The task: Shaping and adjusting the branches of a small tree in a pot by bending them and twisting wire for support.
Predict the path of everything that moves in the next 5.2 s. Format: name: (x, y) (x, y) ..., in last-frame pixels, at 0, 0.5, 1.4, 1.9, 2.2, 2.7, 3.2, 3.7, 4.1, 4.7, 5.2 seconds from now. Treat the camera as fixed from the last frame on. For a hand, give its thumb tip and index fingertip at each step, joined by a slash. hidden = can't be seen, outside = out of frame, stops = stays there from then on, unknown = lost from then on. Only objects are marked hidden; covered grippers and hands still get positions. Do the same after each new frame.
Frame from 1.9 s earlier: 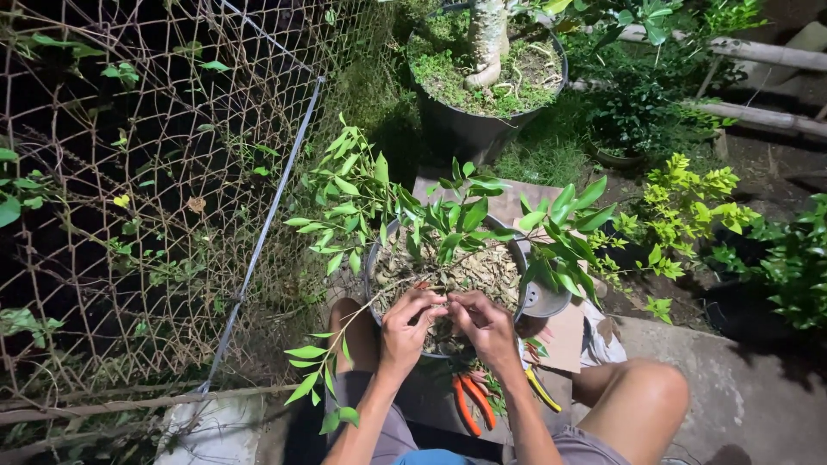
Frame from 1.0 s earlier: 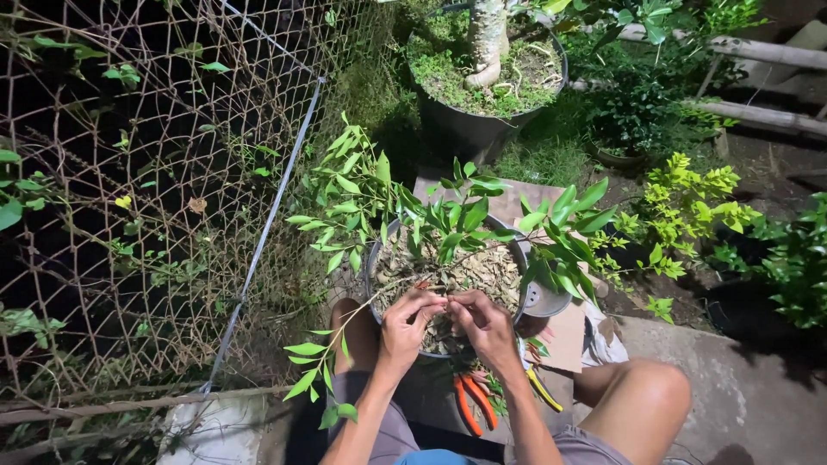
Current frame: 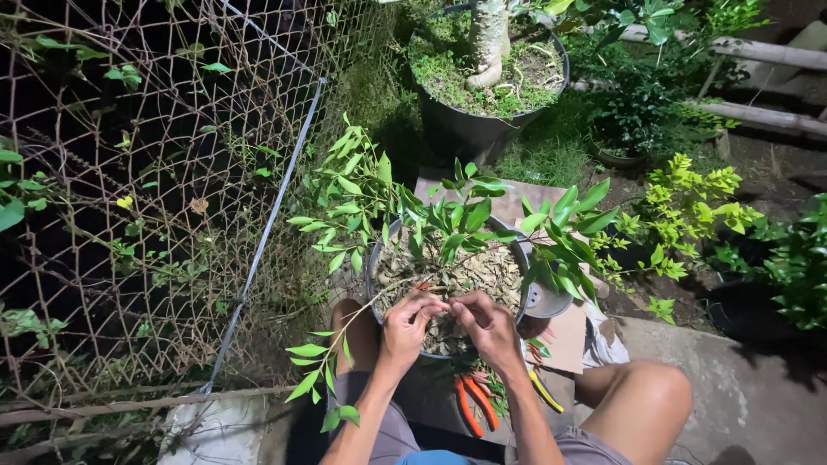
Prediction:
right hand: (457, 309)/(453, 303) (459, 309)/(454, 306) (462, 298)/(466, 288) (454, 312)/(455, 294) (450, 317)/(445, 301) (452, 308)/(451, 297) (449, 314)/(449, 294) (450, 313)/(447, 300) (452, 318)/(445, 304) (450, 319)/(443, 313) (446, 312)/(448, 305)

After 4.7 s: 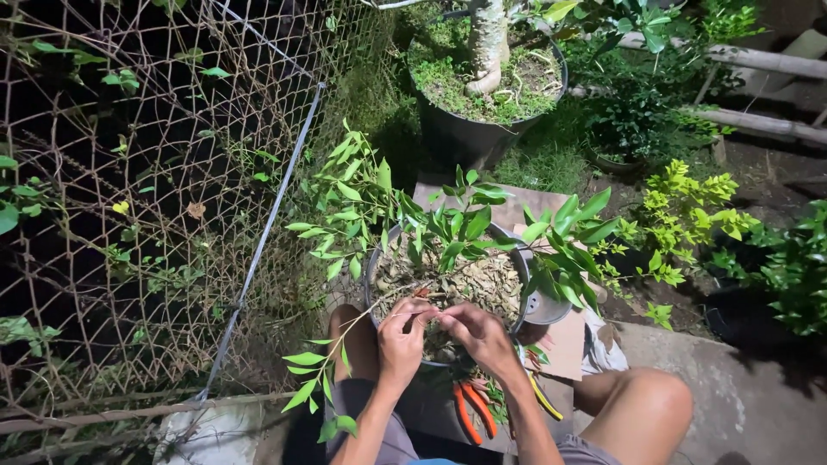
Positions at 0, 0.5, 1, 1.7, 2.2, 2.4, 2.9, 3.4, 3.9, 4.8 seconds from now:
left hand: (430, 316)/(434, 312) (436, 313)/(434, 312) (439, 317)/(436, 314) (432, 312)/(432, 310) (439, 318)/(441, 310) (438, 315)/(437, 306) (436, 314)/(439, 307) (427, 317)/(430, 316) (425, 304)/(422, 310) (420, 307)/(419, 301)
right hand: (448, 326)/(441, 319) (444, 319)/(446, 312) (447, 318)/(451, 314) (451, 319)/(447, 311) (454, 315)/(448, 317) (455, 313)/(448, 315) (449, 319)/(447, 311) (443, 321)/(439, 319) (439, 314)/(438, 310) (436, 313)/(439, 305)

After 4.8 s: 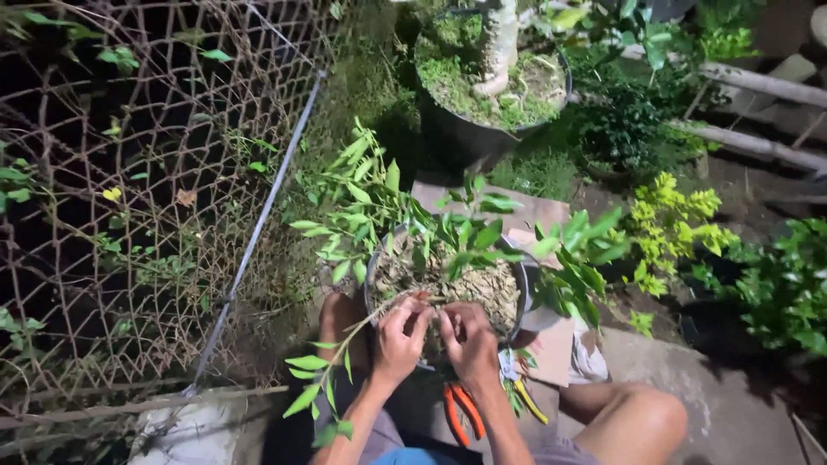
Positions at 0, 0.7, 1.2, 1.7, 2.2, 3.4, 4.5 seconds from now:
left hand: (430, 314)/(429, 308) (428, 314)/(425, 311) (429, 313)/(424, 312) (443, 325)/(440, 319) (440, 324)/(435, 321) (440, 323)/(437, 313) (436, 318)/(432, 319)
right hand: (443, 319)/(446, 311) (444, 320)/(447, 311) (446, 326)/(445, 319) (459, 317)/(449, 329) (453, 317)/(446, 332) (452, 325)/(448, 317) (453, 329)/(444, 328)

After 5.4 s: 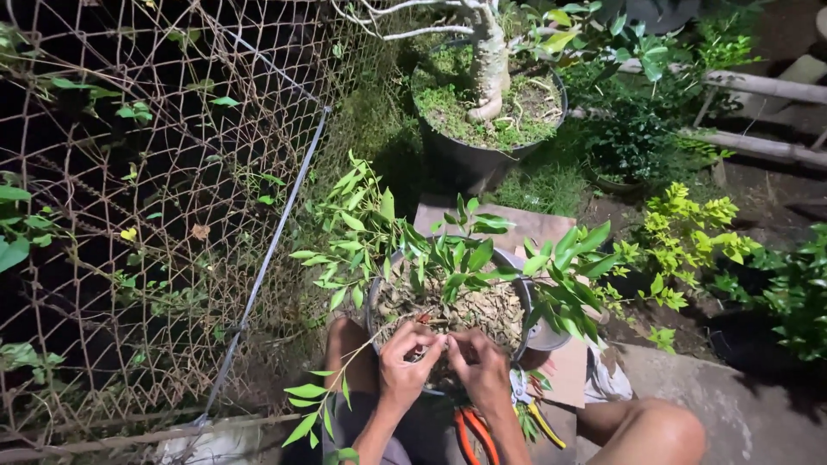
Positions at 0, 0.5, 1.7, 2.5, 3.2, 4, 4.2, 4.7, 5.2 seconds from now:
thin short piece of wire: (446, 336) (439, 356) (447, 334) (446, 337) stops
left hand: (443, 343)/(436, 348) (445, 347)/(446, 339) (444, 344)/(444, 333) (442, 346)/(437, 340) stops

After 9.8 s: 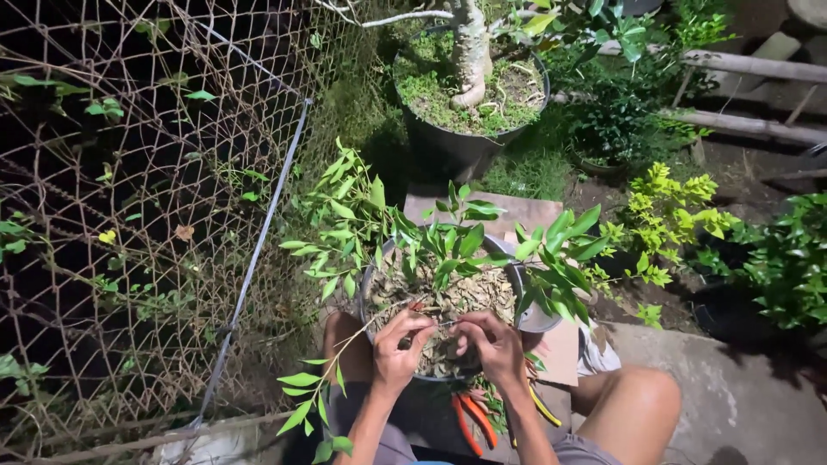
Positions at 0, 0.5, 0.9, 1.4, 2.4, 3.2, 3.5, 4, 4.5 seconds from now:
thin short piece of wire: (446, 324) (448, 324) (446, 321) (447, 326) (444, 328) (441, 328) (426, 325) (431, 327) (415, 332)

